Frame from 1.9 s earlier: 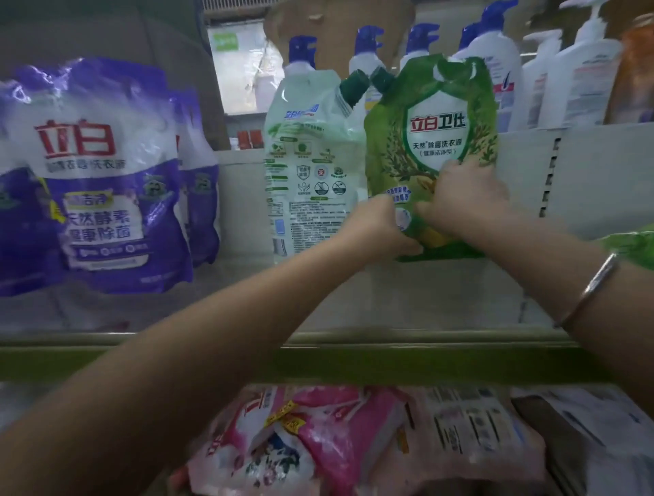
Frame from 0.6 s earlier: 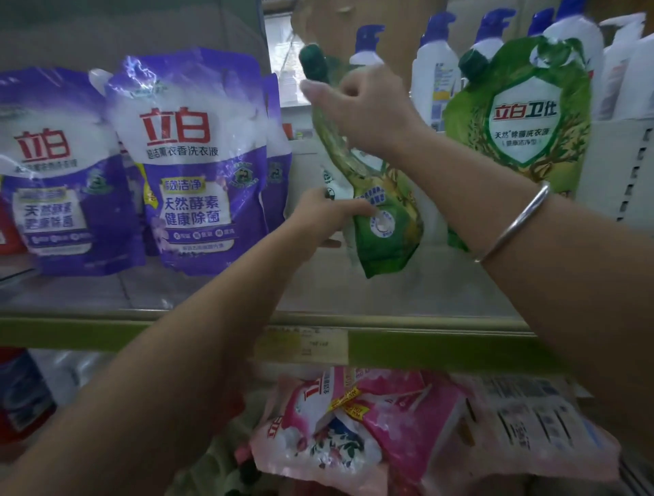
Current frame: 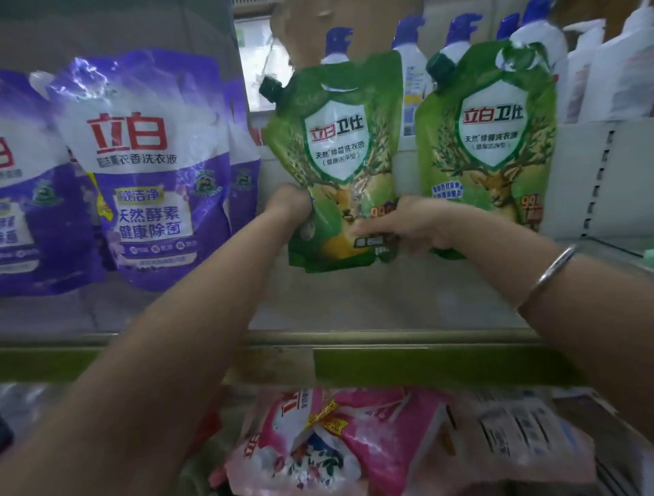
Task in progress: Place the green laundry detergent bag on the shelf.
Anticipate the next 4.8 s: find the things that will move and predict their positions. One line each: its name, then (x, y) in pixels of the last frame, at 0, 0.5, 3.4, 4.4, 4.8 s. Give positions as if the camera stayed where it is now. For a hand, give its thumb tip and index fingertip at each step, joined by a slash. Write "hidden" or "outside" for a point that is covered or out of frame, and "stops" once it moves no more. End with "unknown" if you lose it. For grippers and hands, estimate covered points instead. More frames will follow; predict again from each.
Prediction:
green detergent pouch with deer: (337, 164) (332, 159) (407, 179) stops
green detergent pouch with deer: hidden hidden (280, 181) (306, 165) (331, 165)
left hand: (307, 203)/(317, 206) (364, 240)/(300, 174) (281, 19)/(273, 42) (295, 207)/(242, 189) (335, 214)/(276, 186)
right hand: (348, 231)/(377, 234) (335, 228)/(376, 213) (265, 233)/(307, 164) (287, 231)/(369, 140) (318, 228)/(401, 135)

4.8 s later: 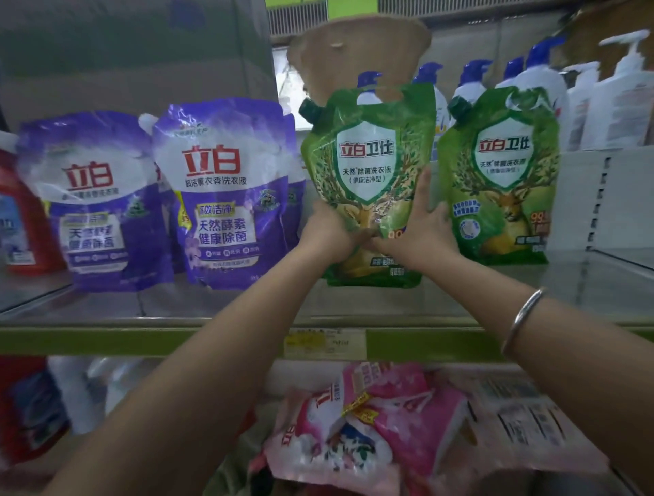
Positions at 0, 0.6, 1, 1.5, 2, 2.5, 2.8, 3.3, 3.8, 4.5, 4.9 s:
green detergent pouch with deer: hidden hidden outside outside outside outside outside outside outside (559, 187) (532, 182)
left hand: (375, 226)/(323, 203) (392, 233)/(318, 188) (396, 229)/(300, 186) (619, 267)/(590, 265) outside outside outside outside outside/(648, 220) (544, 127)/(556, 133) (511, 110)/(506, 129)
right hand: (360, 237)/(429, 162) (370, 246)/(427, 170) (385, 259)/(453, 183) (597, 269)/(606, 267) outside outside outside outside outside (625, 173)/(628, 188) (549, 221)/(556, 212)

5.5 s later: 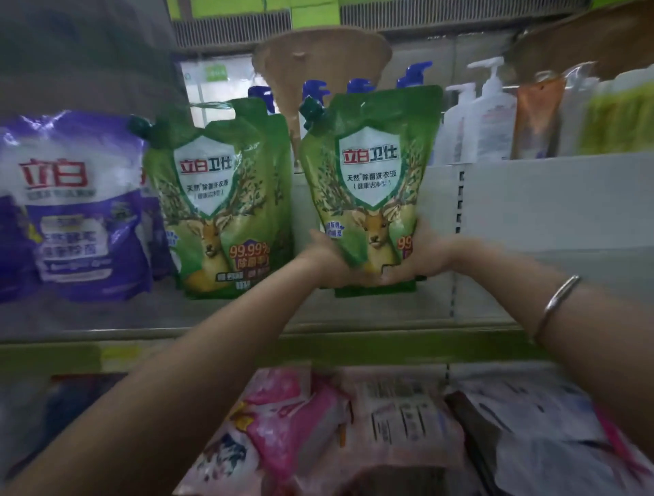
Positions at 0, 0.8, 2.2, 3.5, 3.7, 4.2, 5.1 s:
green detergent pouch with deer: outside outside outside (541, 195) (544, 189) (526, 173) (517, 184)
left hand: (371, 274)/(316, 228) (412, 272)/(384, 248) outside (546, 135)/(495, 147) (552, 174)/(521, 171) (512, 155)/(506, 152) (506, 263)/(497, 245)
right hand: (375, 285)/(388, 233) (426, 291)/(450, 228) outside (583, 145)/(562, 148) (591, 123)/(586, 118) (593, 91)/(568, 99) (570, 120)/(577, 134)

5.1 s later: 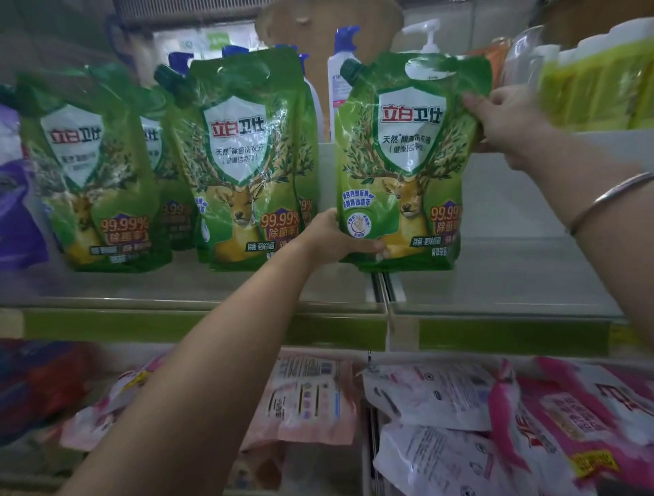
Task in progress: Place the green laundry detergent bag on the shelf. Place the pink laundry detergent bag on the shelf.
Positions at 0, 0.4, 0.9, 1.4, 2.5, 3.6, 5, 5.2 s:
green detergent pouch with deer: (240, 162) (240, 162) (240, 162) (240, 162) (240, 162) (257, 159) (262, 220) (262, 220)
green detergent pouch with deer: (407, 164) (414, 161) (413, 160) (408, 157) (365, 160) (398, 180) stops
left hand: (383, 248)/(377, 229) (372, 262)/(358, 238) (393, 243)/(374, 212) (387, 254)/(366, 211) (353, 227)/(345, 221) (275, 249)/(209, 204) outside outside
right hand: (464, 92)/(467, 108) (488, 69)/(461, 98) (467, 152)/(468, 174) (471, 145)/(479, 155) (376, 238)/(384, 221) (268, 244)/(302, 226) outside outside

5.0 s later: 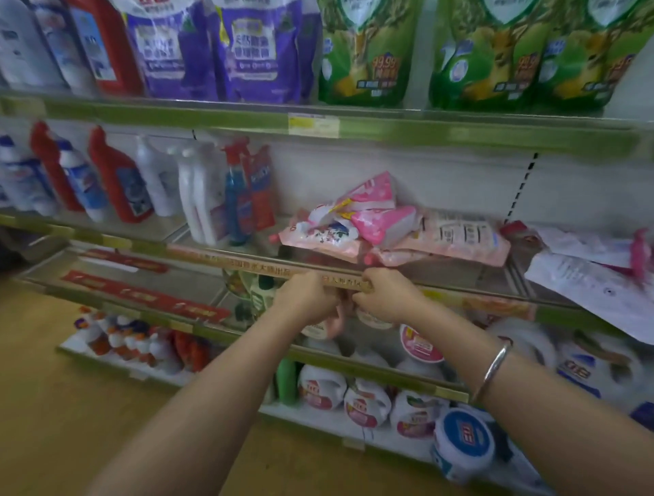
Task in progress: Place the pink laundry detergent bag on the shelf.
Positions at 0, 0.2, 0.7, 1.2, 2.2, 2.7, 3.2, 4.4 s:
bright pink detergent pouch: (358, 199) (358, 199) (358, 199) (353, 191) (305, 176) (328, 180) (344, 185) (488, 206)
left hand: (335, 293)/(330, 300) (306, 280)/(303, 284) (313, 238)/(308, 249) (325, 210)/(324, 225) unknown
right hand: (355, 292)/(359, 290) (331, 275)/(331, 279) (344, 222)/(346, 209) (335, 206)/(343, 201) (324, 165)/(323, 183) (362, 160)/(362, 170) (388, 166)/(394, 168) (504, 166)/(561, 156)

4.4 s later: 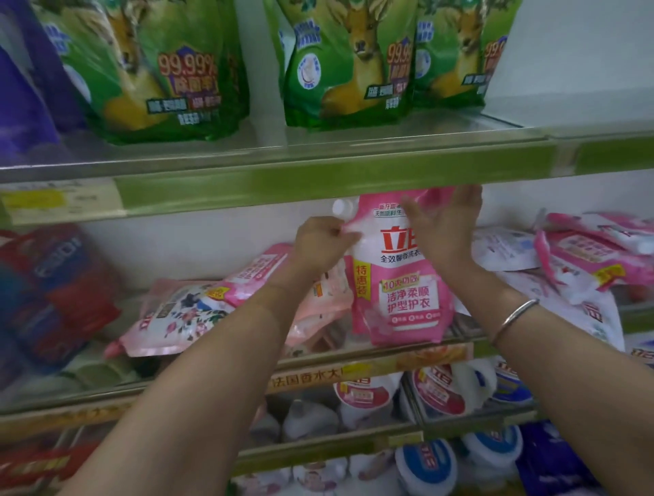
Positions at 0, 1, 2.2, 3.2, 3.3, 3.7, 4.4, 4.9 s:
bright pink detergent pouch: (399, 268) (252, 297) stops
bright pink detergent pouch: (255, 278) (255, 278) (255, 278) (255, 278) (255, 278) (255, 278) (203, 308) (199, 307)
pale pink floral detergent pouch: (179, 319) (163, 325) (129, 282) (137, 261) (140, 261) (140, 241) (123, 245) (123, 245)
left hand: (358, 230)/(350, 232) (157, 332)/(155, 354) (73, 241)/(86, 245) unknown
right hand: (400, 195)/(459, 171) (174, 302)/(175, 315) (178, 237)/(187, 235) (178, 286)/(192, 276) (182, 288)/(194, 278) (179, 282)/(195, 265) (240, 265)/(264, 274) (248, 288)/(267, 275)

